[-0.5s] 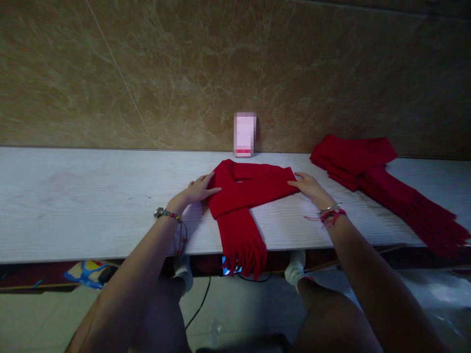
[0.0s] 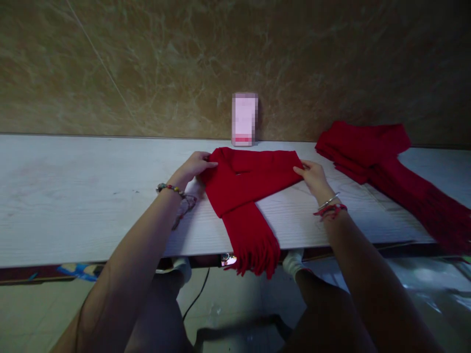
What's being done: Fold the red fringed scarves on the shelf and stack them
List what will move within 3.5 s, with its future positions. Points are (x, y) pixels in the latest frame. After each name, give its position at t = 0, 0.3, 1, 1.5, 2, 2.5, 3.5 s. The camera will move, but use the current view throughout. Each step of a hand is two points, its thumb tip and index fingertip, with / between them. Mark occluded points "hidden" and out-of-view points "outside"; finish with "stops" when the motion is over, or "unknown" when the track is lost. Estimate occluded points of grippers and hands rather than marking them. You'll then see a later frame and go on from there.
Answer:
left hand: (219, 165)/(219, 162) (217, 162)/(210, 149) (213, 188)/(216, 186) (218, 185)/(217, 186) (214, 183)/(215, 183) (230, 196)/(236, 184) (231, 197)/(239, 186)
right hand: (290, 168)/(289, 161) (291, 166)/(296, 157) (237, 223)/(238, 214) (240, 213)/(235, 212) (245, 225)/(241, 222) (236, 227)/(238, 228) (251, 227)/(241, 220)

